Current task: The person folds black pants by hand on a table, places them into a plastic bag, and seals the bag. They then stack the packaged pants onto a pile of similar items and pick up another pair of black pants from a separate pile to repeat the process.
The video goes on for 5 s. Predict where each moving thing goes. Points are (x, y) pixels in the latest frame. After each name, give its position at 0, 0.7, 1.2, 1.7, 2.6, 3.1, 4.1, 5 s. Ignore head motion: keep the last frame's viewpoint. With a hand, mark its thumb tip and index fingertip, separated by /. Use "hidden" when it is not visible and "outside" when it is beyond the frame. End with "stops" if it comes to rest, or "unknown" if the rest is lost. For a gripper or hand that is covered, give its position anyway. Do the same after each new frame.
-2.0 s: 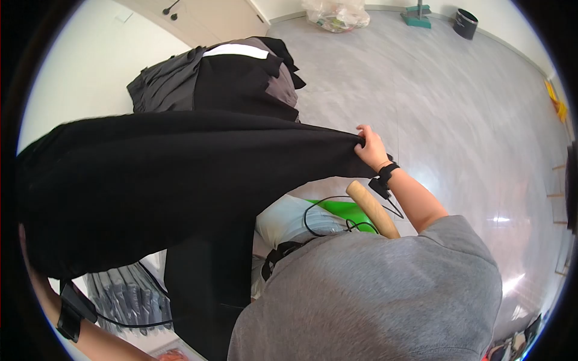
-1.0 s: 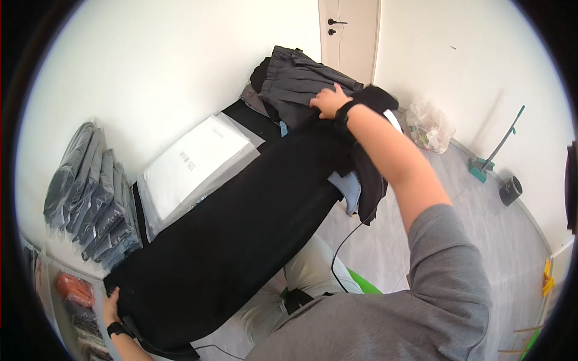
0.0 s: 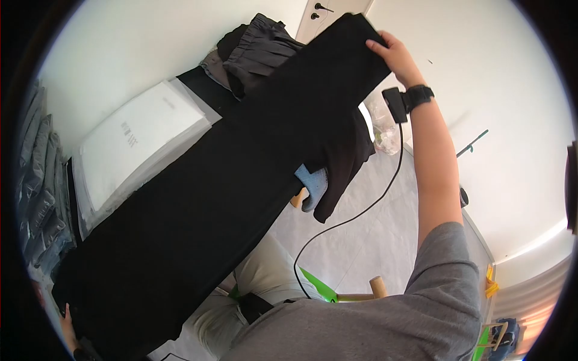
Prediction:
black pants: (217, 199) (159, 248) (140, 287) (142, 292) (141, 276) (139, 282) (138, 283) (146, 283)
left hand: (64, 304)/(62, 303) (66, 303)/(66, 303) (136, 343)/(112, 322) (157, 336)/(148, 319) (77, 336)/(79, 342) unknown
right hand: (366, 43)/(365, 41) (213, 237)/(195, 217) (209, 279)/(183, 262) (211, 298)/(200, 297) (180, 339)/(182, 322) (176, 338)/(168, 322) (175, 339)/(163, 325) (193, 314)/(161, 308)

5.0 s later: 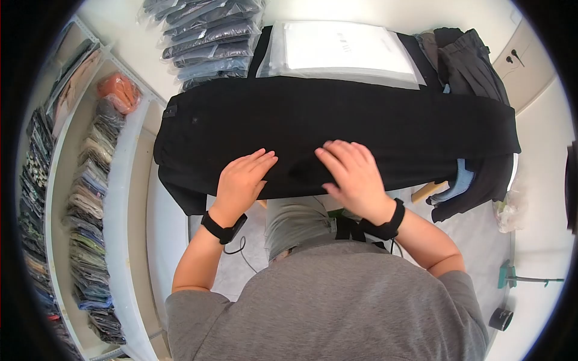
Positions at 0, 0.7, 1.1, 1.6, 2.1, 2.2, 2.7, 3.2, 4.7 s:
black pants: (321, 131) (308, 123) (304, 118) (288, 119) (281, 118) (285, 117) (321, 118) (385, 121) (368, 119)
left hand: (259, 180)/(274, 158) (212, 159)/(210, 152) (219, 131)/(213, 134) (189, 156)/(184, 140) (158, 138)/(165, 131) (165, 134)/(170, 131) (195, 129)/(206, 109) (307, 136)/(308, 117) (305, 136)/(307, 116)
right hand: (332, 183)/(323, 153) (384, 147)/(382, 139) (377, 130)/(381, 121) (298, 134)/(290, 112) (303, 136)/(295, 113) (303, 136)/(296, 113) (302, 135)/(298, 115) (422, 147)/(422, 131) (437, 126)/(434, 105)

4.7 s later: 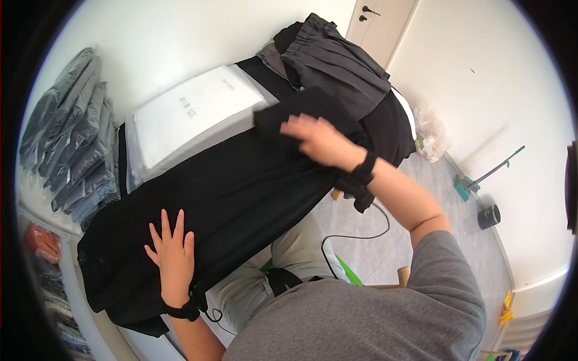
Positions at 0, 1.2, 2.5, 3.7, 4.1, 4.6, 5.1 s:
black pants: (230, 185) (226, 195) (154, 224) (160, 223) (154, 221) (146, 231) (145, 233)
right hand: (302, 143)/(288, 125) (362, 141)/(366, 137) (222, 219)/(190, 203) (253, 192)/(234, 183) (248, 192)/(226, 183) (192, 252)/(172, 220) (191, 247)/(167, 226)

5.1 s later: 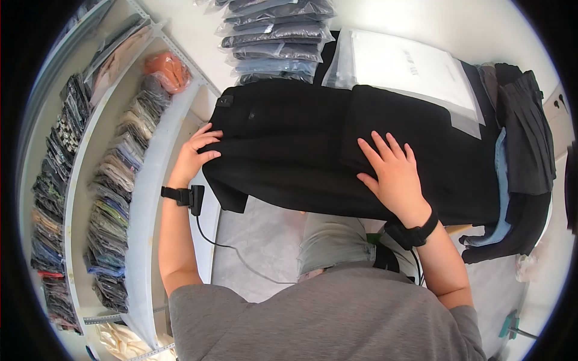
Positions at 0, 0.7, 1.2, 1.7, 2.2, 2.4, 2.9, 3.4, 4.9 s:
black pants: (330, 128) (329, 129) (326, 130) (330, 129) (343, 126) (401, 122) (407, 132) (409, 131) (414, 148)
left hand: (218, 153)/(218, 137) (232, 124)/(211, 126) (202, 136)/(205, 150) (225, 121)/(229, 122) (246, 54)/(232, 47) (389, 73)/(363, 45) (425, 177)/(438, 140) (371, 164)/(407, 145) (362, 85)/(368, 84)
right hand: (364, 174)/(362, 141) (285, 161)/(266, 137) (276, 142)/(258, 127) (278, 172)/(266, 139) (357, 192)/(359, 154) (411, 158)/(399, 142) (452, 137)/(440, 136) (457, 144)/(448, 139) (463, 172)/(454, 156)

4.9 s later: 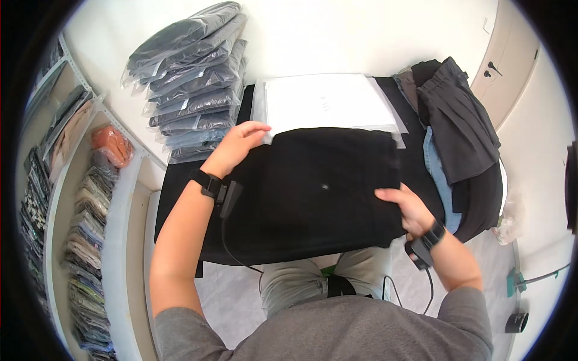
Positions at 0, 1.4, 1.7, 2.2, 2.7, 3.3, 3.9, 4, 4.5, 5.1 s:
black pants: (327, 187) (456, 198) (361, 173) (346, 184) (352, 185) (356, 141) (350, 172) (350, 173) (348, 170) (350, 181)
clear plastic bag: (330, 116) (345, 185) (338, 202) (363, 189) stops
left hand: (267, 143)/(275, 139) (308, 217)/(306, 189) (310, 232)/(295, 225) (270, 199)/(276, 199) (309, 188)/(300, 179) (288, 132)/(292, 112) (293, 152)/(296, 165) (299, 156)/(297, 163) (297, 157)/(298, 159) (297, 175)/(291, 169)
right hand: (381, 192)/(370, 180) (504, 232)/(492, 215) (419, 186)/(404, 183) (395, 193)/(384, 195) (389, 197)/(383, 186) (415, 172)/(416, 152) (400, 180)/(389, 181) (395, 173)/(383, 177) (391, 172)/(377, 173) (398, 187)/(384, 187)

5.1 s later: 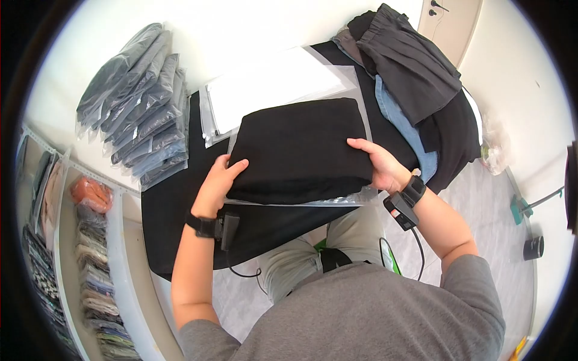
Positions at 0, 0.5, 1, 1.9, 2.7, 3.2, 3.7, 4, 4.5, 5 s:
black pants: (301, 151) (296, 152) (298, 153) (256, 179) (184, 226) (303, 133) (321, 132) (327, 125) (273, 167) (259, 172)
left hand: (248, 162)/(244, 159) (355, 187)/(343, 143) (347, 186)/(340, 150) (226, 218)/(231, 202) (138, 267)/(141, 243) (250, 135)/(263, 109) (336, 172)/(327, 143) (283, 112)/(271, 103) (178, 230)/(182, 219) (226, 224)/(225, 207)
right hand: (349, 142)/(337, 146) (373, 132)/(340, 145) (350, 140)/(334, 145) (352, 160)/(346, 148) (321, 129)/(311, 101) (322, 222)/(312, 143) (394, 156)/(372, 148) (376, 139)/(372, 121) (383, 149)/(383, 136) (301, 198)/(294, 163)

